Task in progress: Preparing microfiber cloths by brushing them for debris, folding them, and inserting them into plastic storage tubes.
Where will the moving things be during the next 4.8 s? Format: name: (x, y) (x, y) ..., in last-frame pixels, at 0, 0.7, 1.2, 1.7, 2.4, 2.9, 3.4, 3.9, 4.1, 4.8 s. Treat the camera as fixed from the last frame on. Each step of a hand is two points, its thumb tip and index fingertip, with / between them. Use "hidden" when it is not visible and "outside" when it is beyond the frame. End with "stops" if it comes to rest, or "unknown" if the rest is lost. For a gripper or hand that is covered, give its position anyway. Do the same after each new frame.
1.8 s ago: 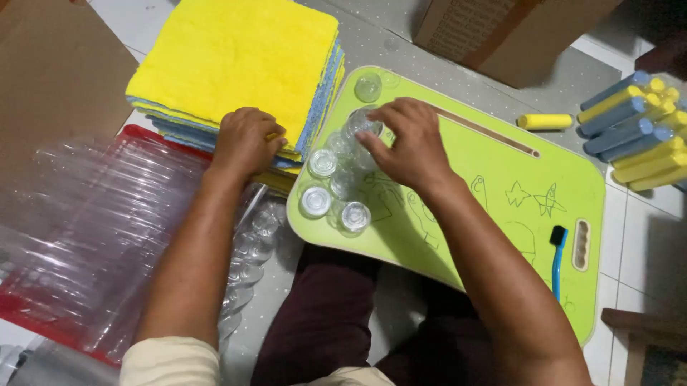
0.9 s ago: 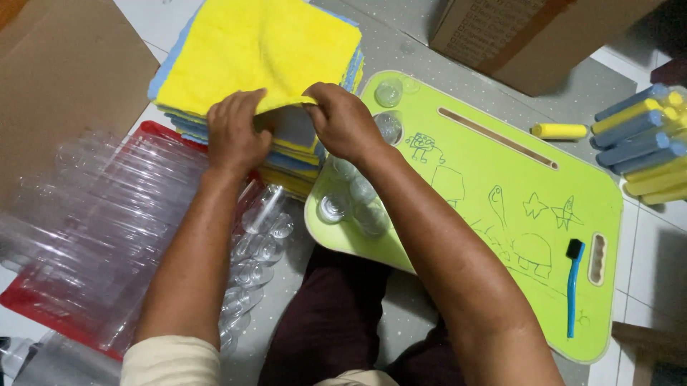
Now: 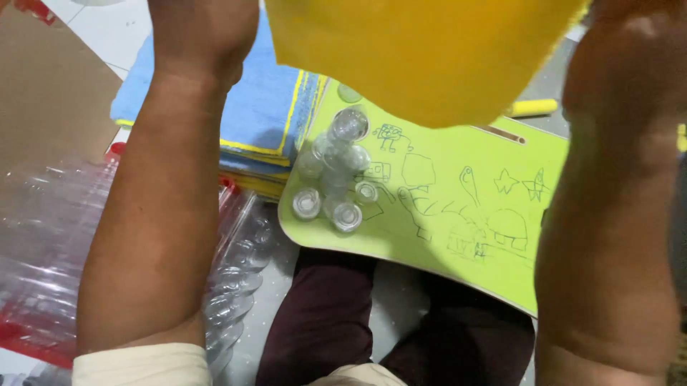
yellow microfiber cloth: (419, 54) (557, 99) (460, 188) (462, 201) stops
blue toothbrush with black bristles: (548, 252) (548, 252) (548, 252) (548, 252) (566, 242) (391, 247) (395, 251) (538, 308) (551, 296) (511, 277)
left hand: (216, 4)/outside (441, 95)/(474, 47) (386, 232)/(400, 206) (387, 257)/(388, 223) (404, 285)/(402, 247) (388, 284)/(384, 250) (380, 277)/(384, 249) (380, 277)/(383, 250) (388, 280)/(387, 251) (400, 280)/(396, 243)
right hand: outside/(583, 9) outside/(686, 116) (512, 270)/(511, 260) (518, 299)/(515, 286) (565, 264)/(567, 265) (406, 275)/(399, 253) (412, 279)/(403, 256) (539, 336)/(541, 312) (541, 325)/(547, 302) (511, 310)/(511, 284)

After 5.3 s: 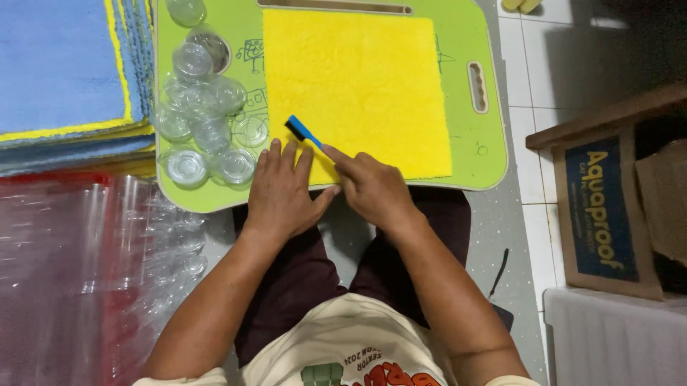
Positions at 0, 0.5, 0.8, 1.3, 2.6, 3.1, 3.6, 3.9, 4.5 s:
blue toothbrush with black bristles: (313, 139) (444, 146) (405, 120) (387, 129) (458, 102) (354, 103) (417, 80) (309, 88) (449, 75)
left hand: (336, 189)/(309, 151) (337, 190)/(307, 151) (345, 176)/(313, 141) (337, 166)/(308, 138) (320, 146)/(305, 125) (313, 145)/(305, 116) (311, 140)/(305, 107) (304, 137)/(300, 99) (305, 133)/(300, 103)
right hand: (348, 172)/(329, 152) (454, 177)/(449, 153) (422, 160)/(414, 134) (409, 164)/(395, 140) (463, 139)/(459, 112) (378, 133)/(361, 113) (432, 120)/(425, 93) (334, 115)/(316, 98) (456, 114)/(449, 86)

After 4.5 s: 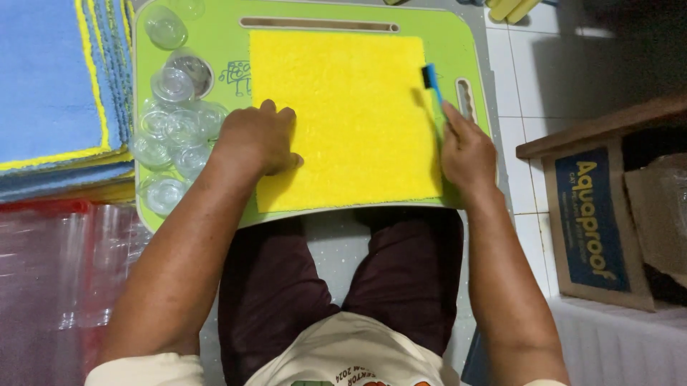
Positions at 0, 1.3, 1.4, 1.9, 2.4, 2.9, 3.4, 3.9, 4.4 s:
blue toothbrush with black bristles: (438, 93) (301, 80) (341, 84) (377, 59) (392, 72) (319, 47) (423, 52) (452, 98) (455, 125)
left hand: (294, 155)/(288, 124) (292, 122)/(283, 94) (291, 122)/(283, 96) (298, 103)/(282, 77) (295, 104)/(278, 78) (292, 82)/(282, 56) (287, 86)/(271, 65) (321, 126)/(316, 96) (336, 229)/(324, 193)
right hand: (446, 132)/(438, 104) (330, 108)/(313, 90) (364, 114)/(349, 93) (397, 94)/(389, 70) (409, 101)/(400, 80) (349, 78)/(335, 56) (435, 79)/(429, 59) (462, 114)/(460, 108) (439, 158)/(443, 147)

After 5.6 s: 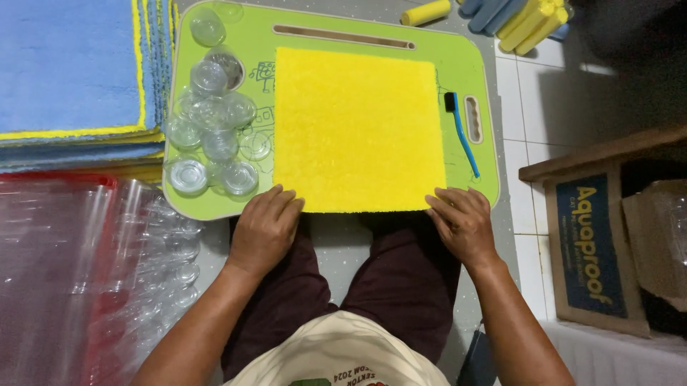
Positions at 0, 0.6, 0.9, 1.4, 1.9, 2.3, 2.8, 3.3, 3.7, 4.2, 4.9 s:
yellow microfiber cloth: (359, 130) (365, 124) (365, 109) (361, 104) (361, 103) (364, 110) (405, 130) (410, 128) (411, 121) stops
left hand: (300, 207)/(299, 204) (300, 171)/(297, 173) (295, 65)/(299, 73) (282, 55)/(291, 58) (360, 98)/(333, 81) (359, 100)/(359, 77) (413, 112)/(416, 97) (422, 119)/(415, 104) (416, 163)/(409, 144) (297, 241)/(282, 226) (145, 274)/(94, 261)
right hand: (428, 212)/(426, 203) (456, 181)/(453, 178) (444, 96)/(445, 88) (433, 76)/(432, 76) (416, 83)/(420, 77) (426, 131)/(427, 117) (440, 185)/(439, 168) (433, 182)/(438, 168) (432, 186)/(433, 174) (306, 198)/(293, 190) (131, 240)/(96, 250)

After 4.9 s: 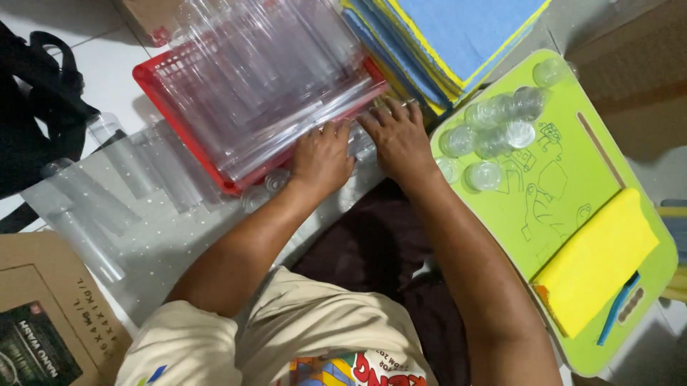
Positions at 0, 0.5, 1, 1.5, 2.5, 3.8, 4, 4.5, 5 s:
yellow microfiber cloth: (597, 261) (597, 261) (597, 261) (597, 261) (597, 261) (583, 264) (599, 263) (584, 243) (587, 244)
clear plastic tube: hidden hidden (595, 184) (598, 206) (578, 195) stops
left hand: (350, 163)/(347, 126) (355, 162)/(351, 125) (530, 190)/(560, 149) (565, 212)/(584, 192) (536, 240)/(536, 224) (516, 289)/(542, 287) (556, 285)/(560, 277) (599, 229)/(584, 218) (612, 267)/(621, 256)
right hand: (381, 139)/(361, 123) (380, 133)/(357, 116) (527, 212)/(579, 175) (570, 192)/(587, 183) (531, 317)/(562, 306) (558, 333)/(565, 328) (600, 328)/(600, 321) (623, 266)/(617, 262) (613, 267)/(618, 262)

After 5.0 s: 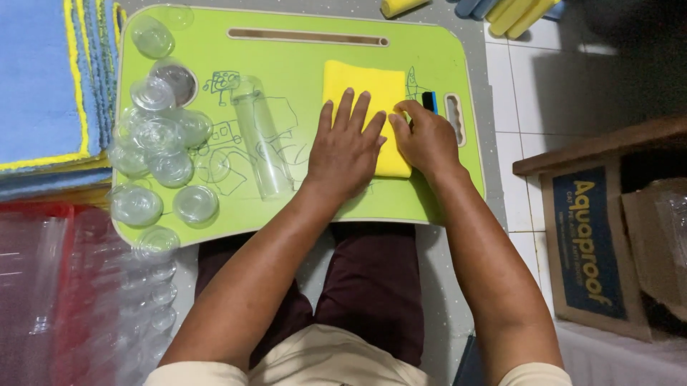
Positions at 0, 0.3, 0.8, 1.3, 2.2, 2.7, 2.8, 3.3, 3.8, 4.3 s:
yellow microfiber cloth: (367, 118) (363, 116) (364, 119) (366, 118) (369, 148) (367, 151) (367, 151) (368, 148) stops
left hand: (377, 135)/(378, 114) (374, 144)/(365, 119) (378, 158)/(377, 129) (379, 158)/(376, 126) (358, 137)/(366, 125) (348, 190)/(348, 156) (344, 183)/(345, 157) (341, 173)/(337, 167) (338, 154)/(344, 147) (342, 166)/(333, 150)
right hand: (395, 119)/(397, 108) (377, 126)/(372, 112) (385, 132)/(377, 120) (363, 88)/(373, 75) (379, 150)/(372, 141) (379, 190)/(382, 157) (376, 192)/(380, 159) (377, 183)/(381, 165) (395, 151)/(390, 143) (394, 150)/(385, 150)

